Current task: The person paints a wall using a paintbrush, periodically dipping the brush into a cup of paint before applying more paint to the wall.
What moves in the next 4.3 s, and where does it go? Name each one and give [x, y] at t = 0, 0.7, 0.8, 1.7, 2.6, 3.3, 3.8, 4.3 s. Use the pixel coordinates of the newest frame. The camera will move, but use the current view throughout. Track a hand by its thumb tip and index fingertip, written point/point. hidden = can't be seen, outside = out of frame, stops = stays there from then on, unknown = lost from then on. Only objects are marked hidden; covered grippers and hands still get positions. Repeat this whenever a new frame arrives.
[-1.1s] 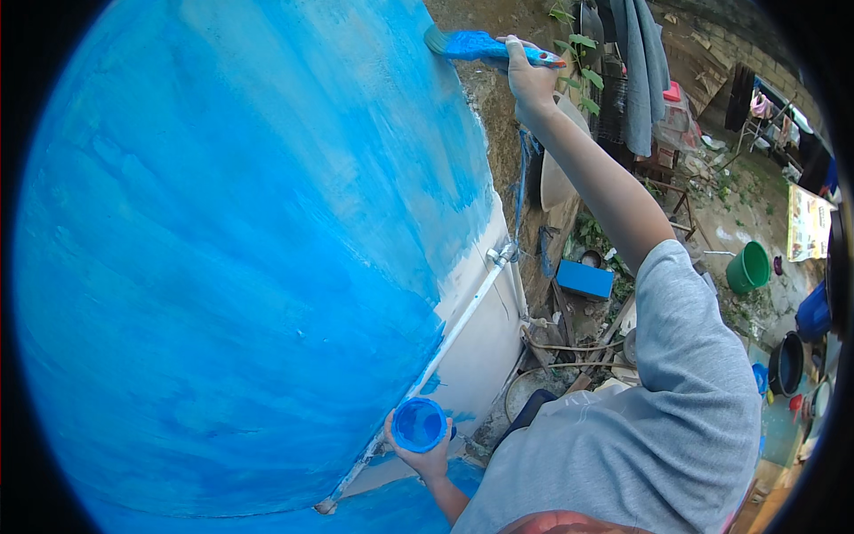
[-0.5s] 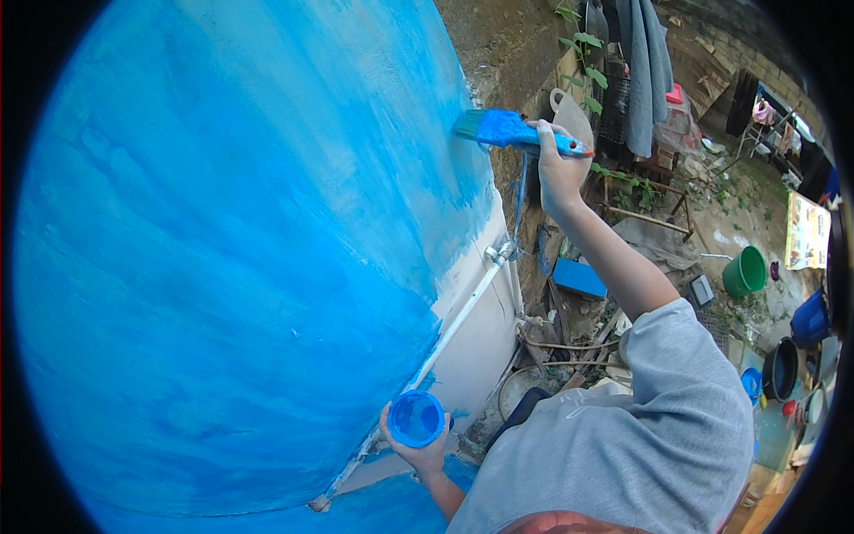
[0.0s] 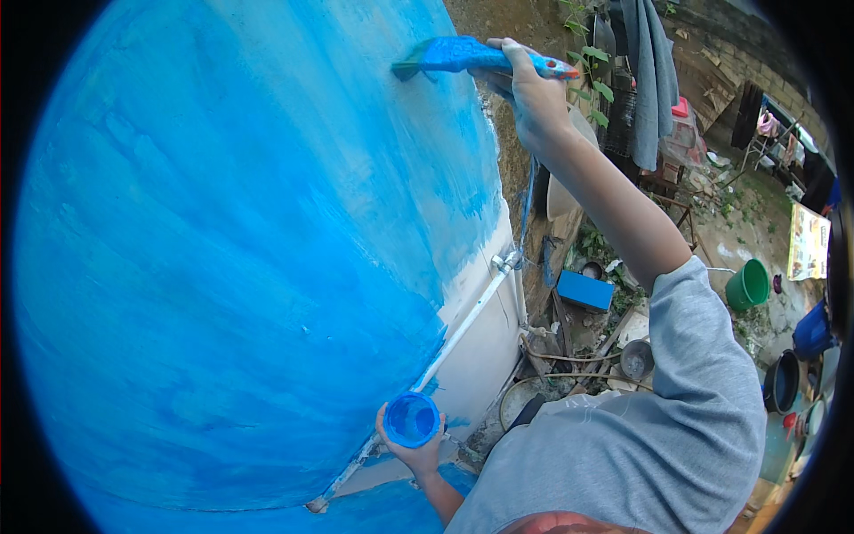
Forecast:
blue paintbrush: [480, 57] [532, 260] [522, 260] [537, 245] [535, 223] [533, 223] [536, 203] [546, 170]
blue plastic paint cup: [411, 419] [411, 430] [413, 428] [422, 429] [426, 420] [434, 418] stops
left hand: [445, 416]/[386, 404] [444, 429]/[386, 415] [447, 426]/[388, 412] [454, 427]/[395, 413] [460, 419]/[399, 404] [469, 417]/[405, 401] stops
right hand: [508, 45]/[491, 44] [545, 254]/[537, 255] [532, 247]/[526, 249] [546, 234]/[540, 236] [546, 223]/[539, 223] [542, 214]/[534, 216] [549, 201]/[542, 202] [565, 170]/[555, 166]

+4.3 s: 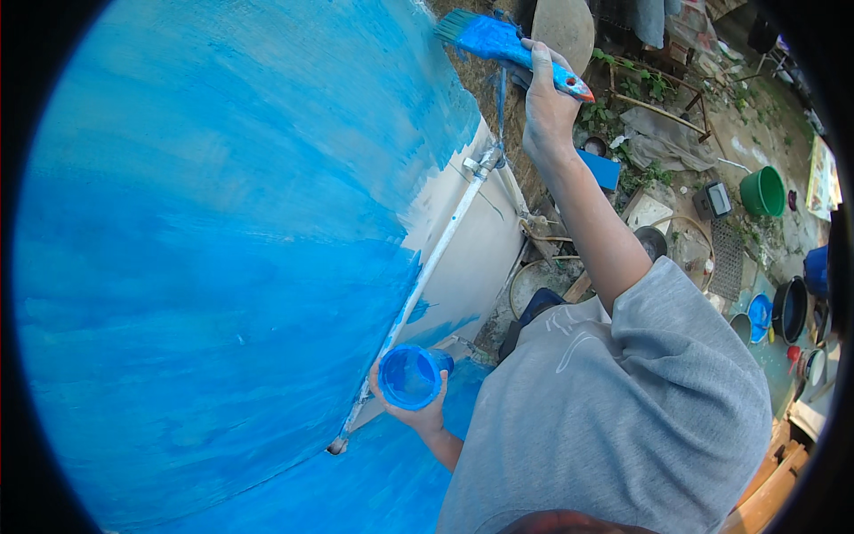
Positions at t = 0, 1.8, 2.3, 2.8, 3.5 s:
blue paintbrush: [514, 52] [500, 168] [483, 184] [475, 177] [497, 184]
blue plastic paint cup: [410, 376] [413, 379] [425, 363] [437, 354] [459, 343]
left hand: [447, 372]/[378, 361] [451, 374]/[383, 361] [463, 362]/[393, 344] [480, 357]/[405, 332] [498, 348]/[425, 321]
right hand: [542, 51]/[527, 45] [514, 151]/[506, 153] [490, 173]/[480, 177] [489, 175]/[479, 174] [510, 173]/[503, 171]

